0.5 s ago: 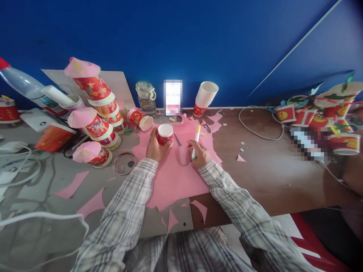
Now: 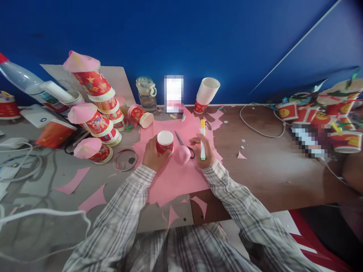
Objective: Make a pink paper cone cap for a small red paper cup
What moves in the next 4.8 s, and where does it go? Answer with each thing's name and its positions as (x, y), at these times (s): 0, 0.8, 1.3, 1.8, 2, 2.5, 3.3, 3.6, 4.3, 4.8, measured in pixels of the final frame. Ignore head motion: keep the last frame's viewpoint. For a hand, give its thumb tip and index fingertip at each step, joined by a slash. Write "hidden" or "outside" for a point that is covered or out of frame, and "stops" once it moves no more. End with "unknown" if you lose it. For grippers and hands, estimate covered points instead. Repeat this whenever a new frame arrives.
pink paper cone: (182, 155) (187, 144) stops
marker with yellow cap and green end: (202, 140) (191, 141) (198, 148) (196, 169) (187, 165) (194, 152) (189, 155) (191, 146) (196, 137) (184, 143)
left hand: (169, 151)/(160, 135) (169, 156)/(162, 135) (175, 157)/(162, 134) (177, 168)/(174, 155) (171, 160)/(175, 155) (168, 157)/(173, 152) (171, 158)/(178, 153) (178, 167)/(166, 144) (175, 154)/(163, 136) (175, 154)/(165, 138)
right hand: (192, 148)/(192, 134) (185, 148)/(180, 142) (189, 153)/(189, 140) (183, 172)/(177, 164) (186, 172)/(174, 165) (196, 157)/(184, 159) (187, 157)/(181, 160) (192, 155)/(186, 151) (192, 145)/(192, 137) (197, 137)/(200, 131)

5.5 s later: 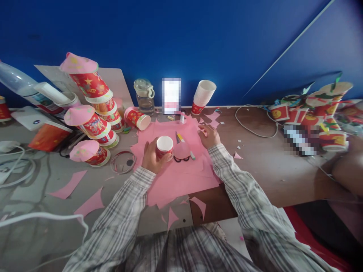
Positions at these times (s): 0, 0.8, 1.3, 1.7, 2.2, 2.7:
white marker with yellow end: hidden hidden (194, 131) (194, 143) (190, 146) (190, 147)
left hand: (170, 153)/(162, 138) (170, 154)/(162, 138) (169, 153)/(161, 138) (165, 149)/(159, 137) (160, 147)/(159, 136) (161, 148)/(160, 138)
right hand: (198, 132)/(196, 130) (203, 133)/(197, 127) (202, 140)/(198, 133) (194, 148)/(199, 144) (189, 150)/(192, 147) (192, 145)/(187, 146)

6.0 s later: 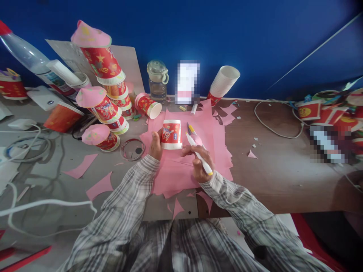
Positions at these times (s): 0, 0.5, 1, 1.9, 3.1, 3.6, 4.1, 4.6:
white marker with yellow end: (199, 154) (195, 156) (196, 158) (192, 158) (195, 155) (197, 155) (194, 162) (196, 155)
right hand: (192, 162)/(190, 148) (185, 164)/(182, 151) (185, 165)/(180, 151) (183, 163)/(179, 150) (186, 161)/(180, 149) (189, 159)/(183, 147) (185, 168)/(179, 154) (188, 161)/(182, 149)

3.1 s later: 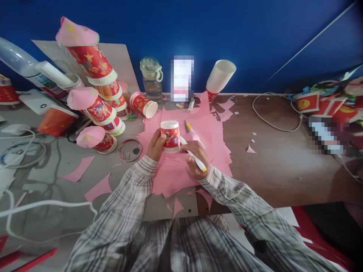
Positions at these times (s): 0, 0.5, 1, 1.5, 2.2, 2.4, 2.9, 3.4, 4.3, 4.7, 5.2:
white marker with yellow end: (193, 153) (194, 153) (191, 161) (193, 153) (193, 159) (190, 159) (196, 151) (193, 153) (195, 151) (193, 152) (188, 165)
left hand: (165, 134)/(169, 130) (164, 134)/(169, 129) (163, 132)/(168, 129) (163, 134)/(169, 129) (163, 133)/(168, 130) (163, 133)/(169, 130) (163, 133)/(168, 128) (161, 132)/(169, 129) (160, 131)/(169, 129) stops
right hand: (183, 160)/(177, 148) (186, 158)/(180, 146) (183, 168)/(176, 154) (186, 160)/(179, 148) (183, 167)/(176, 155) (182, 166)/(175, 155) (188, 160)/(182, 147) (185, 161)/(178, 148) (187, 158)/(180, 147) (186, 159)/(179, 148) (181, 175)/(171, 163)

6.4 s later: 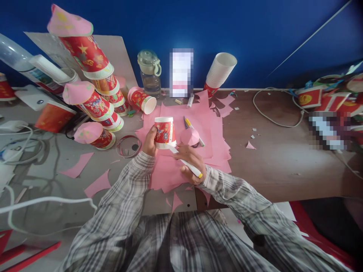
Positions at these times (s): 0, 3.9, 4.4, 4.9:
white marker with yellow end: (186, 162) (186, 162) (192, 154) (192, 149)
right hand: (176, 172)/(169, 159) (177, 170)/(168, 157) (183, 161)/(176, 150) (184, 156)/(179, 145)

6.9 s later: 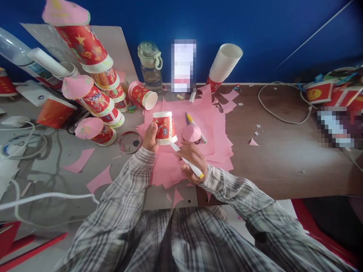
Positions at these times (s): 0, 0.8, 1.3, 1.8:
white marker with yellow end: (187, 160) (191, 156) stops
right hand: (179, 169)/(169, 155) (182, 163)/(175, 149) stops

